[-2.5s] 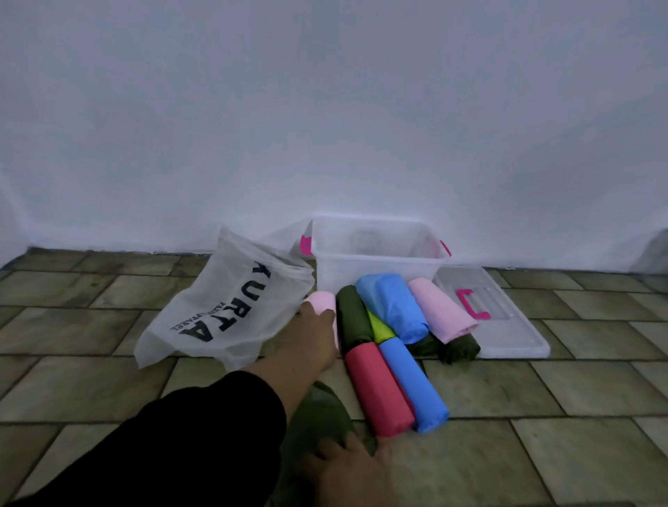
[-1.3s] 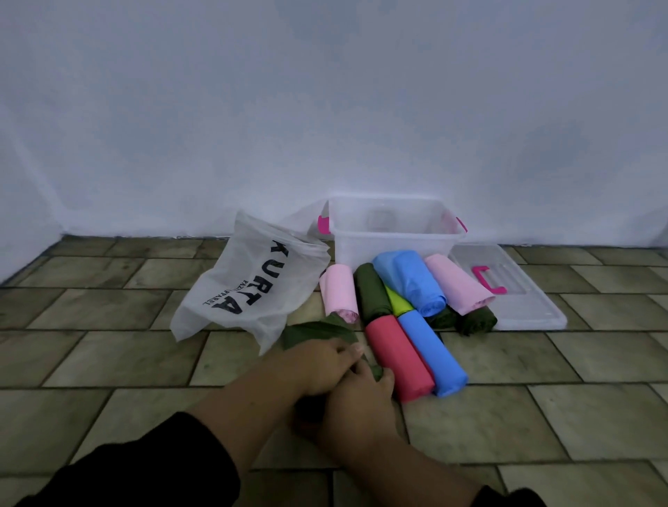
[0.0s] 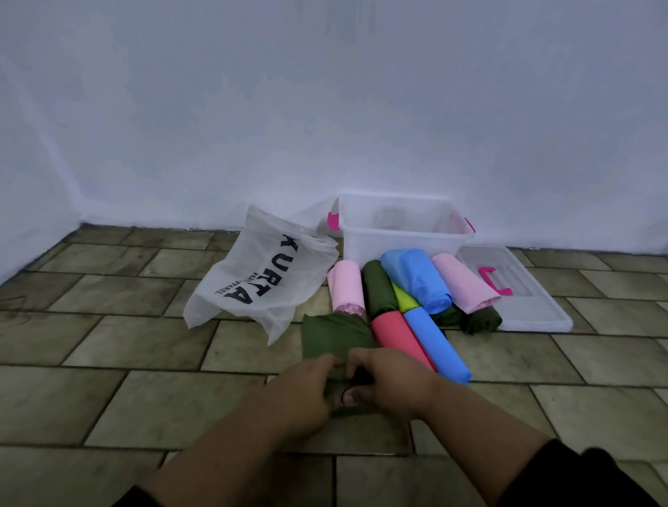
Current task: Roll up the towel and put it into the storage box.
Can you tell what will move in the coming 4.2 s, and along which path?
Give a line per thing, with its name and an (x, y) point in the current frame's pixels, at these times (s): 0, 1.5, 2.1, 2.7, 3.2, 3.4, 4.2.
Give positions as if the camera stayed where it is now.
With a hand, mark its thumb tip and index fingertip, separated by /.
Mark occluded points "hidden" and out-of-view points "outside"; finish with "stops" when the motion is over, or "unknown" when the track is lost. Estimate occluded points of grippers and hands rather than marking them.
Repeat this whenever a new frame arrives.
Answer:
dark green towel: (338, 355) (348, 365) (337, 359) (348, 364) (414, 200) (402, 206) (357, 227)
left hand: (344, 390)/(346, 371) (341, 380)/(341, 352) (329, 338)/(317, 310) (352, 341)/(334, 321) (379, 213)/(345, 202) (372, 231)/(344, 219) (370, 230)/(342, 217)
right hand: (344, 398)/(349, 379) (366, 373)/(361, 355) (352, 364)/(351, 351) (349, 362)/(351, 366) (414, 199)/(409, 207) (400, 206)/(403, 207) (367, 237)/(367, 244)

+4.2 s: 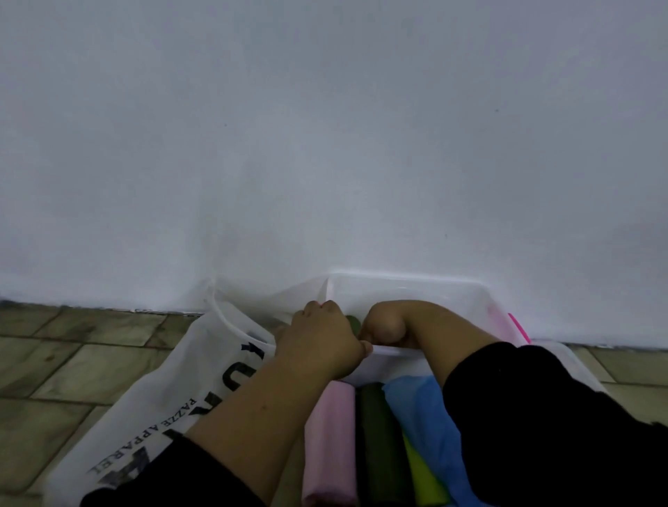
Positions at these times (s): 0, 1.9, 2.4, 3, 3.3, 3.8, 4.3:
red towel: hidden outside outside (439, 312) (379, 330) (376, 328) (385, 337)
left hand: (370, 342)/(331, 312) outside outside (396, 340)/(352, 293) (395, 339)/(352, 289) (395, 340)/(350, 287) (393, 361)/(361, 304)
right hand: (367, 341)/(366, 348) outside outside (435, 303)/(439, 302) (392, 336)/(389, 347) (384, 345)/(385, 338) (429, 320)/(439, 326)

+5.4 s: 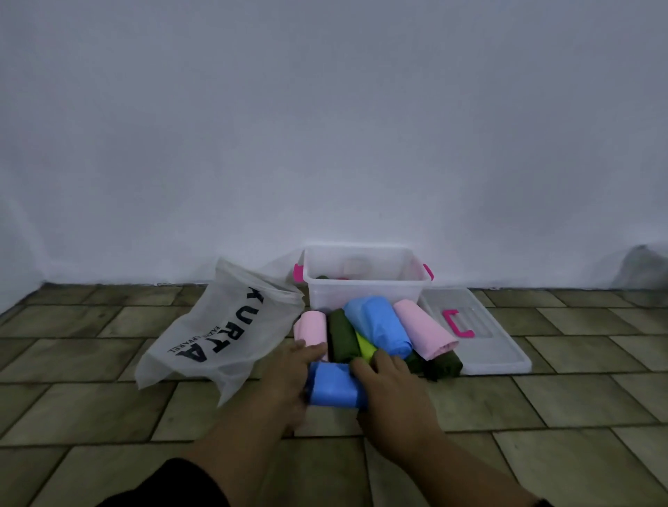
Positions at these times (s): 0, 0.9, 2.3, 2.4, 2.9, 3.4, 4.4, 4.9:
blue towel: (336, 385) (359, 427) (348, 422) (349, 429) (348, 426) (381, 275) (359, 288) (360, 278)
left hand: (328, 346)/(319, 349) (344, 403)/(349, 401) (327, 398)/(305, 373) (337, 403)/(313, 381) (351, 393)/(334, 379) (360, 262)/(323, 237) (349, 277)/(322, 254) (315, 351)/(302, 334)
right hand: (363, 403)/(350, 366) (315, 461)/(341, 411) (348, 417)/(355, 400) (343, 420)/(358, 411) (343, 414)/(356, 416) (383, 271)/(385, 269) (368, 295)/(373, 293) (314, 300)/(316, 297)

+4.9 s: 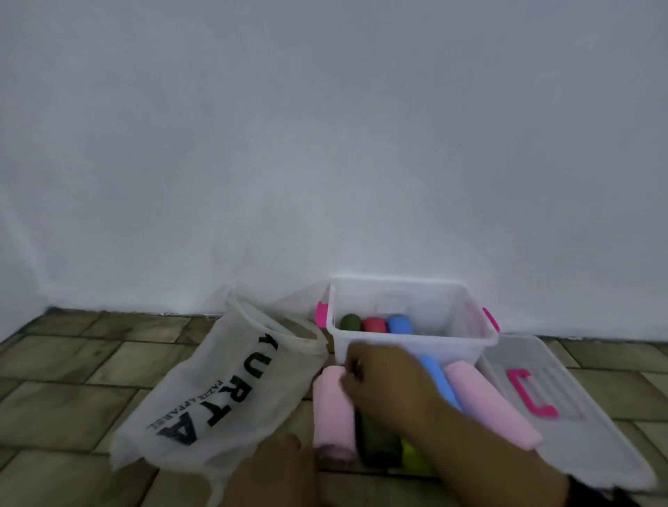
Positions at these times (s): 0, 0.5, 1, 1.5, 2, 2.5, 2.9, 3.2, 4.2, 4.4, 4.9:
pink towel: (333, 413) (319, 477) (329, 496) outside (423, 474) (452, 302) (420, 326) (419, 327) (413, 329) (422, 331) (427, 329)
left hand: (338, 446)/(322, 408) outside/(285, 492) (336, 490)/(350, 499) (353, 501)/(340, 477) (393, 375)/(367, 351) (383, 322)/(356, 295) (385, 328)/(358, 289) (385, 329)/(359, 291) (386, 330)/(358, 292) (385, 328)/(358, 292) (379, 315)/(355, 279)
right hand: (339, 368)/(341, 363) outside/(309, 488) outside/(342, 489) outside/(366, 497) (415, 477)/(402, 451) (440, 298)/(448, 299) (421, 337)/(429, 338) (425, 335)/(429, 333) (422, 335)/(424, 335) (423, 328)/(433, 327) (441, 353)/(446, 347)

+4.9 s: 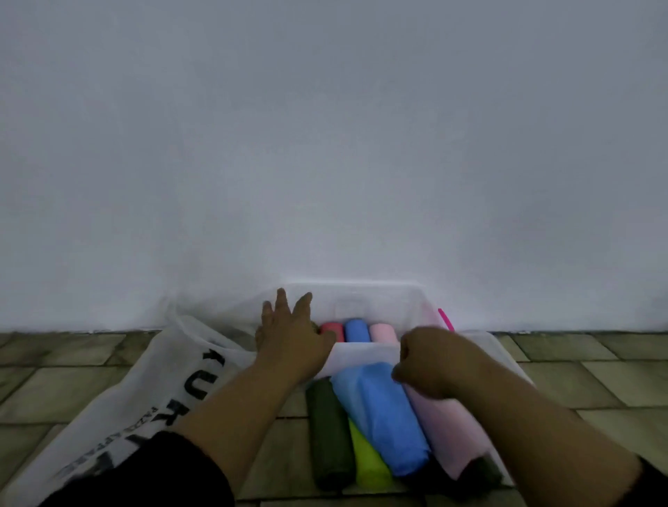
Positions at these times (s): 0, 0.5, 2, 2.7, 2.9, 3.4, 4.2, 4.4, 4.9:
blue towel: (381, 416) (360, 411) outside outside outside outside outside outside outside
left hand: (332, 323)/(307, 285) outside/(289, 500) (251, 487)/(242, 437) outside outside outside/(312, 505) outside outside outside/(249, 496)
right hand: (395, 361)/(400, 353) (365, 436)/(382, 409) outside outside outside outside outside outside outside

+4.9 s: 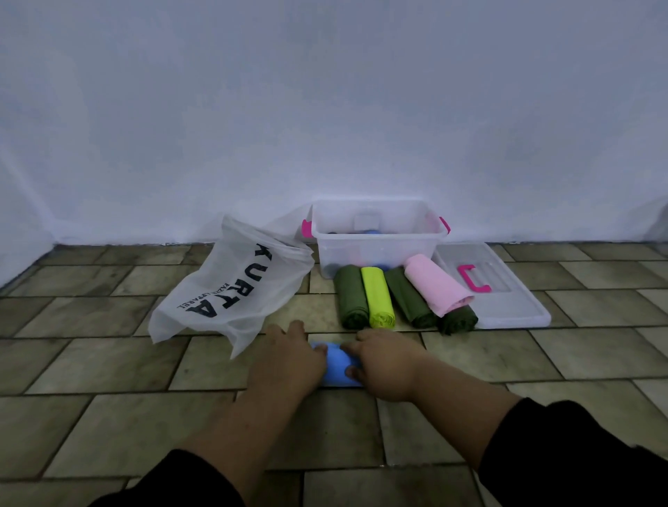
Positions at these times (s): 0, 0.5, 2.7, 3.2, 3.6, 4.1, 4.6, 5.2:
blue towel: (336, 365) (345, 378) (395, 237) hidden hidden hidden hidden hidden
left hand: (322, 339)/(302, 321) (348, 343)/(325, 310) (360, 226)/(351, 225) (360, 227)/(352, 223) (360, 227)/(353, 229) (369, 228)/(361, 230) (366, 237)/(361, 240) (373, 249)/(369, 250)
right hand: (346, 367)/(346, 348) (346, 370)/(342, 368) (401, 243)/(406, 238) (383, 240)/(389, 237) (372, 240)/(370, 233) (375, 241)/(366, 232) (387, 245)/(390, 243) (389, 250)/(386, 249)

